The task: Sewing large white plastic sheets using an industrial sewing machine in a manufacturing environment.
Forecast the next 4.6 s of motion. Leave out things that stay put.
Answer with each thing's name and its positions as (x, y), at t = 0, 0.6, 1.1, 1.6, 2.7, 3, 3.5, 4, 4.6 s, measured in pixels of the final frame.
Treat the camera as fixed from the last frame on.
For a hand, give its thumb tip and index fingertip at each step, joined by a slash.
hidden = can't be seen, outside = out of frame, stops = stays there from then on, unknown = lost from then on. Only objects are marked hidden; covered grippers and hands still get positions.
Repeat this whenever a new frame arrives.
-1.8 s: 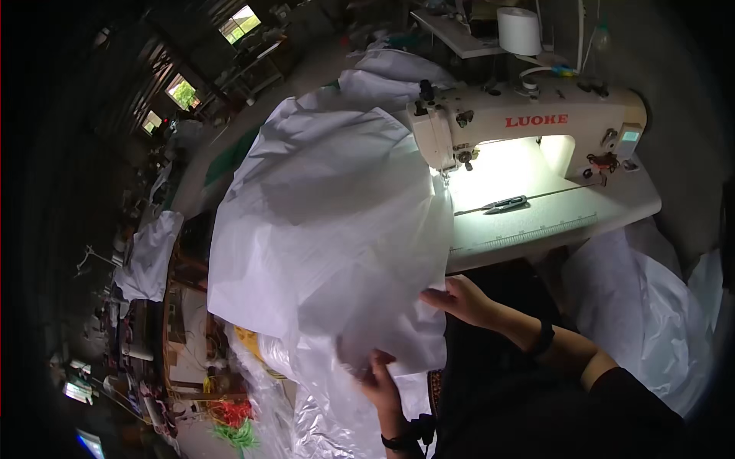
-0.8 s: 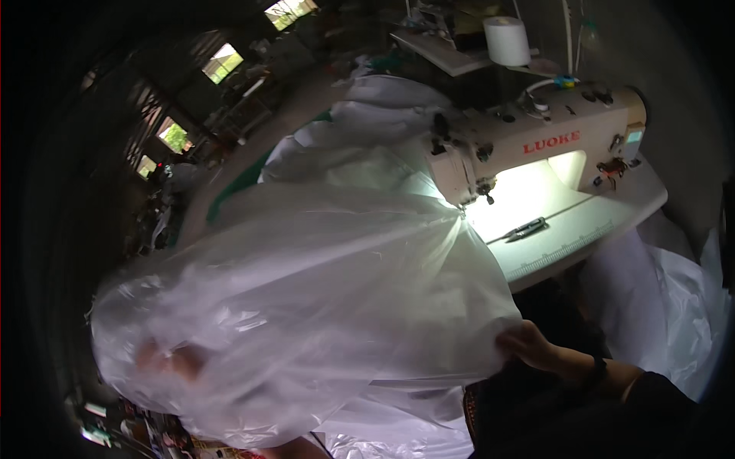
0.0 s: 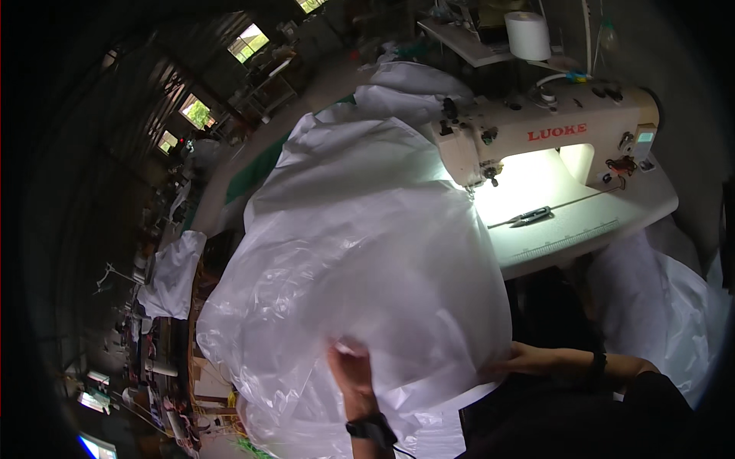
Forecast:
large white plastic sheet with clear liner: (358, 281) (382, 287) (392, 279) (397, 272) (389, 260) (392, 264) (394, 268) (391, 263) (385, 230)
left hand: (327, 348)/(336, 343) outside/(396, 437) (324, 316)/(308, 309) (506, 366)/(504, 359) (426, 409)/(420, 406) (512, 401)/(514, 401) (416, 287)/(399, 262) (486, 247)/(484, 222) (483, 256)/(478, 228)
right hand: (488, 369)/(478, 367) (483, 372)/(479, 371) (527, 368)/(520, 364) (520, 331)/(510, 333) (502, 338)/(490, 333) (531, 316)/(528, 304) (524, 328)/(525, 341) (525, 331)/(522, 345) (514, 322)/(504, 320)

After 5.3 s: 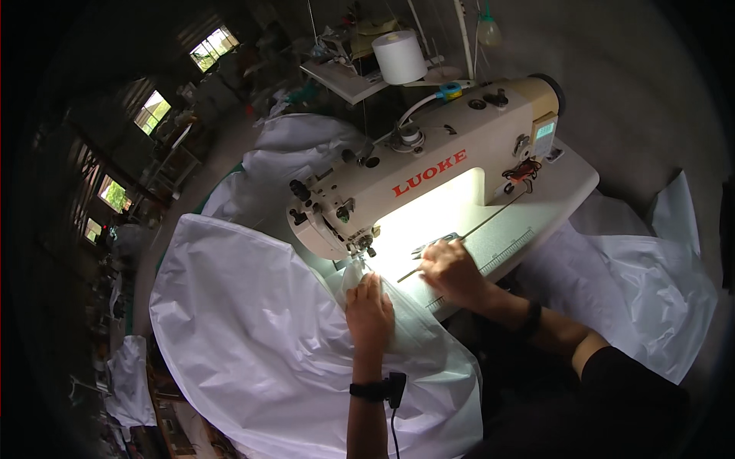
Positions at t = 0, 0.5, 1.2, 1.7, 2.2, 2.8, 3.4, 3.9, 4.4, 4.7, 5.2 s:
large white plastic sheet with clear liner: (299, 350) (295, 345) (292, 348) (293, 347) (287, 345) (308, 355) (312, 365) (311, 365) (317, 374) (321, 378) (311, 374)
left hand: (384, 296)/(377, 276) (383, 296)/(374, 274) (371, 291)/(374, 275) (369, 291)/(369, 277) (357, 282)/(361, 272) (463, 403)/(437, 381) (405, 447)/(403, 446) (412, 453)/(412, 452) (434, 450)/(436, 446) (445, 445)/(449, 439) (445, 446)/(444, 440)
right hand: (424, 275)/(428, 271) (388, 281)/(396, 279) (389, 288)/(386, 282) (384, 298)/(377, 283) (376, 289)/(369, 274) (466, 356)/(463, 349) (449, 418)/(440, 409) (467, 382)/(464, 365) (464, 434)/(448, 429) (486, 455)/(488, 449) outside

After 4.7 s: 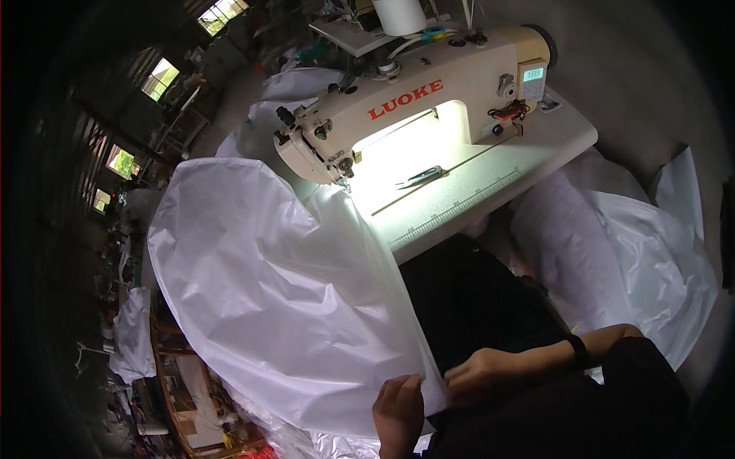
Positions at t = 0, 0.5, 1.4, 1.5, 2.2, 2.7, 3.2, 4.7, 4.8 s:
large white plastic sheet with clear liner: (296, 298) (289, 296) (274, 278) (274, 278) (284, 271) (286, 284) (288, 288) (289, 296) (289, 304)
left hand: (415, 386)/(419, 378) (417, 389)/(417, 383) (417, 346)/(413, 350) (409, 326)/(407, 330) (352, 289)/(345, 277) (283, 290)/(266, 276) (379, 366)/(367, 354) (369, 410)/(363, 407) (375, 426)/(365, 424)
right hand: (457, 404)/(459, 398) (439, 413)/(442, 410) (389, 254)/(383, 232) (389, 255)/(383, 236) (378, 230)/(382, 219) (421, 358)/(415, 365) (401, 344)/(399, 344) (434, 398)/(430, 391) (425, 419)/(423, 410)

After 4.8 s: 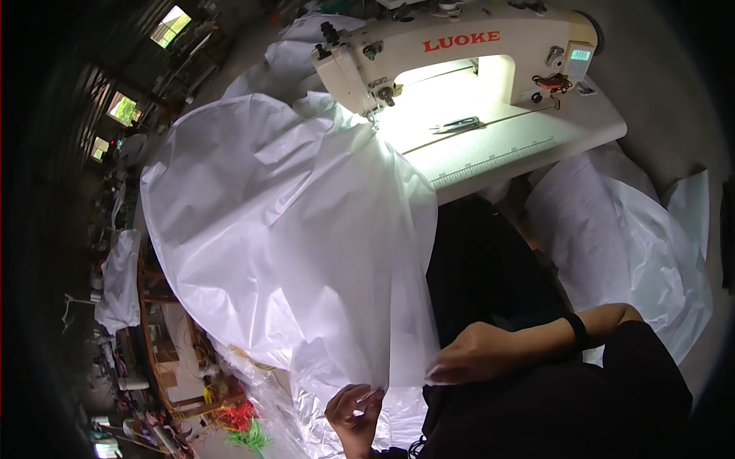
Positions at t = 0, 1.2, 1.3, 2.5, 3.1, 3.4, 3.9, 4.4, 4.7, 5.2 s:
large white plastic sheet with clear liner: (299, 241) (285, 264) (286, 266) (282, 270) (284, 263) (280, 252) (288, 251) (315, 270) (309, 258) (306, 259)
left hand: (380, 390)/(369, 387) (351, 386)/(346, 382) (352, 384)/(347, 379) (341, 384)/(346, 378) (305, 376)/(314, 377) (268, 365)/(277, 366) (295, 383)/(297, 384) (424, 393)/(428, 388) (420, 391)/(421, 382) (434, 388)/(434, 386)
right hand: (440, 385)/(437, 374) (409, 379)/(423, 379) (406, 379)/(419, 380) (403, 395)/(365, 393) (420, 392)/(403, 387) (423, 298)/(433, 275) (457, 395)/(448, 389) (460, 421)/(467, 413) (463, 416)/(459, 411) (438, 364)/(423, 353)

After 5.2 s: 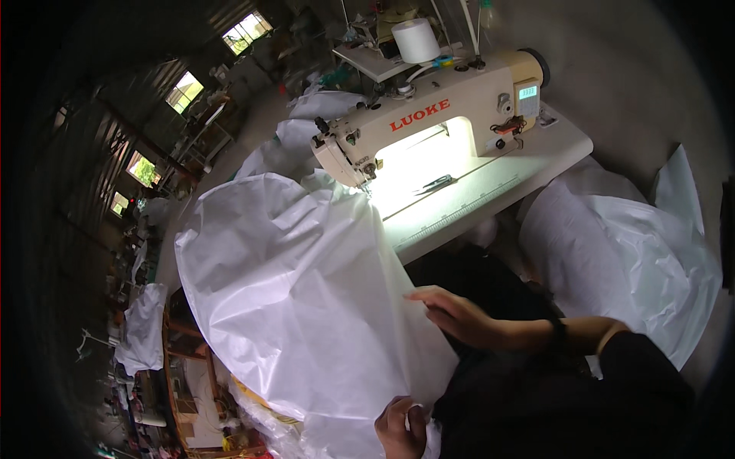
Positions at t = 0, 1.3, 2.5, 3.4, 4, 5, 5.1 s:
large white plastic sheet with clear liner: (316, 298) (306, 279) (296, 278) (307, 285) (304, 281) stops
left hand: (428, 403)/(427, 401) (428, 354)/(432, 343) (404, 272)/(405, 275) (332, 344)/(327, 342) (292, 283)/(279, 280) (348, 304)/(334, 290) (440, 322)/(432, 302)
right hand: (431, 382)/(417, 374) (399, 246)/(386, 225) (386, 232)/(387, 225) (414, 264)/(406, 249) (384, 229)/(383, 218) (393, 241)/(396, 237) (424, 275)/(426, 275)

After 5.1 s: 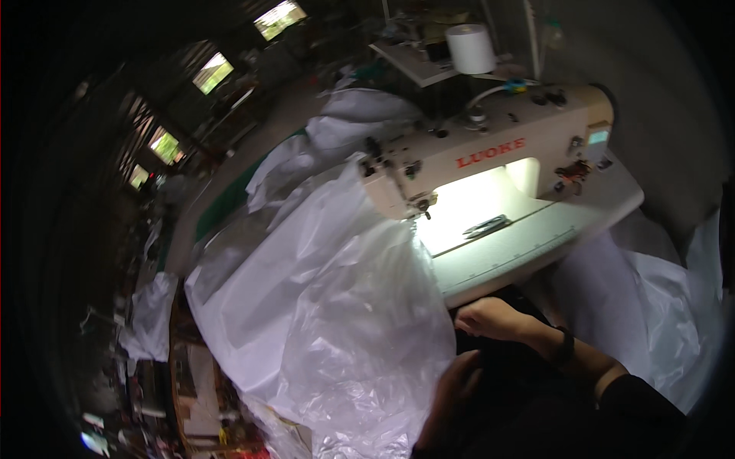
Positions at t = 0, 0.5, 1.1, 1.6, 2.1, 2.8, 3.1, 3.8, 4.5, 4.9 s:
large white plastic sheet with clear liner: (327, 310) (310, 319) (316, 298) (314, 292) (328, 317) (340, 325) (317, 297) (329, 329) (352, 342) (336, 334)
left hand: (470, 370)/(465, 350) (425, 397)/(421, 383) (440, 292)/(427, 271) (433, 294)/(424, 274) (382, 377)/(381, 362) (341, 369)/(340, 364) (303, 309)/(312, 310) (361, 416)/(362, 405) (328, 437)/(336, 433) (269, 441)/(276, 431)
right hand: (460, 321)/(462, 320) (419, 351)/(404, 342) (451, 205)/(453, 200) (436, 203)/(442, 199) (461, 329)/(466, 329) (487, 372)/(475, 377) (443, 371)/(439, 368) (448, 341)/(451, 350) (469, 401)/(465, 397) (558, 277)/(550, 271)

